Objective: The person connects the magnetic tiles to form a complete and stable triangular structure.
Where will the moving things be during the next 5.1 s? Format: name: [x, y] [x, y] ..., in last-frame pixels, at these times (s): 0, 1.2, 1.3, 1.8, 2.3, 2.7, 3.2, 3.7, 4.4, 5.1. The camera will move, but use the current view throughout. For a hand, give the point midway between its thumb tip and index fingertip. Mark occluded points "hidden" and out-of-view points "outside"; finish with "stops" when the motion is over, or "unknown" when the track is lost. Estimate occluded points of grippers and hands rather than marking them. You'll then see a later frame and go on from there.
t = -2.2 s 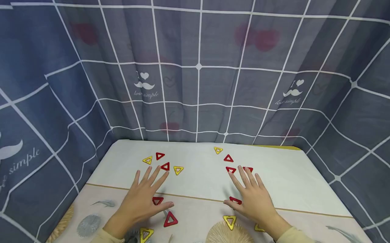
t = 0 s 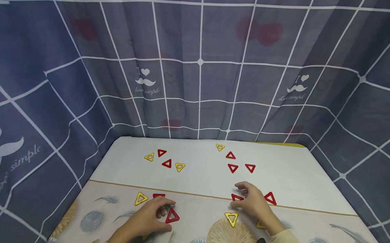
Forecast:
red triangular magnetic tile: [172, 216] [181, 215] [182, 215] [188, 216] [195, 217] stops
left hand: [172, 219] [177, 220] [177, 220] [185, 220] [192, 220] [194, 220] [182, 210] [165, 202] [157, 202] [157, 202]
right hand: [232, 197] [235, 204] [235, 204] [235, 205] [235, 204] [235, 205] [235, 204] [235, 204] [234, 202] [212, 209]

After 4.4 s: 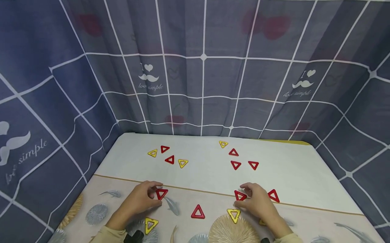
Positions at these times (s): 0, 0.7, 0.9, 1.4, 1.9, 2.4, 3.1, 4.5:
red and yellow triangular magnetic tile: [161, 193] [161, 193] [161, 193] [163, 193] [163, 193] [168, 194] [178, 197] [190, 207]
left hand: [160, 197] [160, 197] [159, 197] [158, 197] [160, 198] [163, 196] [174, 200] [187, 209]
right hand: [236, 199] [214, 205] [206, 211] [198, 216] stops

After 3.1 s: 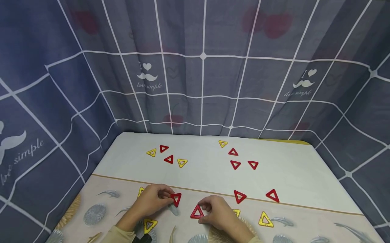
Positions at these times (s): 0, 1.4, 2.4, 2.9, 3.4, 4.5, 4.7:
red and yellow triangular magnetic tile: [176, 198] [189, 208] [196, 210] [197, 211] [196, 211] [193, 210] [191, 210]
left hand: [172, 200] [186, 210] [191, 214] [192, 216] [184, 209] [187, 213] [188, 214]

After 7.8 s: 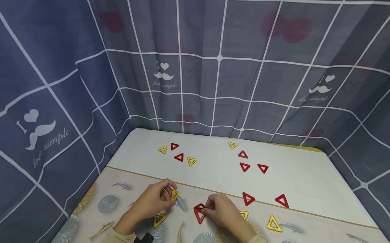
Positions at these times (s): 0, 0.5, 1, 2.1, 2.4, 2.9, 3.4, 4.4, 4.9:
red and yellow triangular magnetic tile: [199, 209] [202, 208] [202, 207] [202, 206] [203, 207] [204, 211] [205, 213] stops
yellow and red triangular magnetic tile: [174, 195] [190, 209] [194, 210] [197, 209] [197, 209] [198, 210] [198, 211] [203, 210] [204, 208]
left hand: [174, 200] [190, 215] [195, 217] [198, 213] [198, 212] [197, 210] [196, 209] [166, 212] [158, 222]

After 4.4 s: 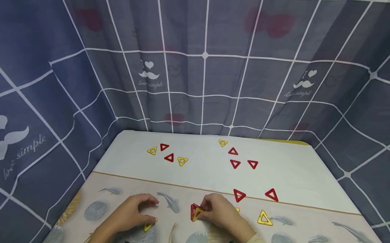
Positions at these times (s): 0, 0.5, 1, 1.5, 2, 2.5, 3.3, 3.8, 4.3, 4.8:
red triangular magnetic tile: [195, 215] [195, 215] [195, 215] [195, 215] [195, 215] [195, 215] [196, 209] [192, 206] [177, 195] [170, 189]
red and yellow triangular magnetic tile: [198, 213] [198, 212] [199, 212] [199, 211] [199, 212] [198, 211] [198, 208] [194, 205] [179, 195] [172, 187]
yellow and red triangular magnetic tile: [194, 210] [195, 209] [195, 208] [195, 208] [195, 208] [195, 207] [195, 204] [191, 201] [175, 191] [168, 184]
yellow and red triangular magnetic tile: [150, 224] [149, 221] [157, 212] [175, 208] [187, 206] [192, 209] [192, 207] [189, 203] [173, 192] [166, 186]
left hand: [156, 215] [148, 226] [154, 219] [174, 214] [186, 212] [192, 214] [196, 211] [191, 207] [176, 195] [169, 186]

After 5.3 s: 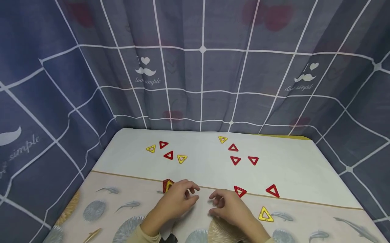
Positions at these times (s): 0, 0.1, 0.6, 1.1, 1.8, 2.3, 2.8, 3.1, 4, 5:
yellow triangular magnetic tile: [237, 208] [237, 208] [237, 208] [233, 209] [227, 208] [213, 203] stops
red and yellow triangular magnetic tile: [240, 191] [240, 191] [240, 191] [240, 191] [240, 191] [240, 191] [240, 191] [239, 191] [239, 189] [232, 190]
left hand: [197, 196] [202, 197] [220, 210] [233, 214] [228, 215] [212, 206] stops
right hand: [207, 210] [209, 209] [223, 201] [240, 195] [260, 196] [251, 197] [238, 196] [237, 197] [236, 194] [229, 195]

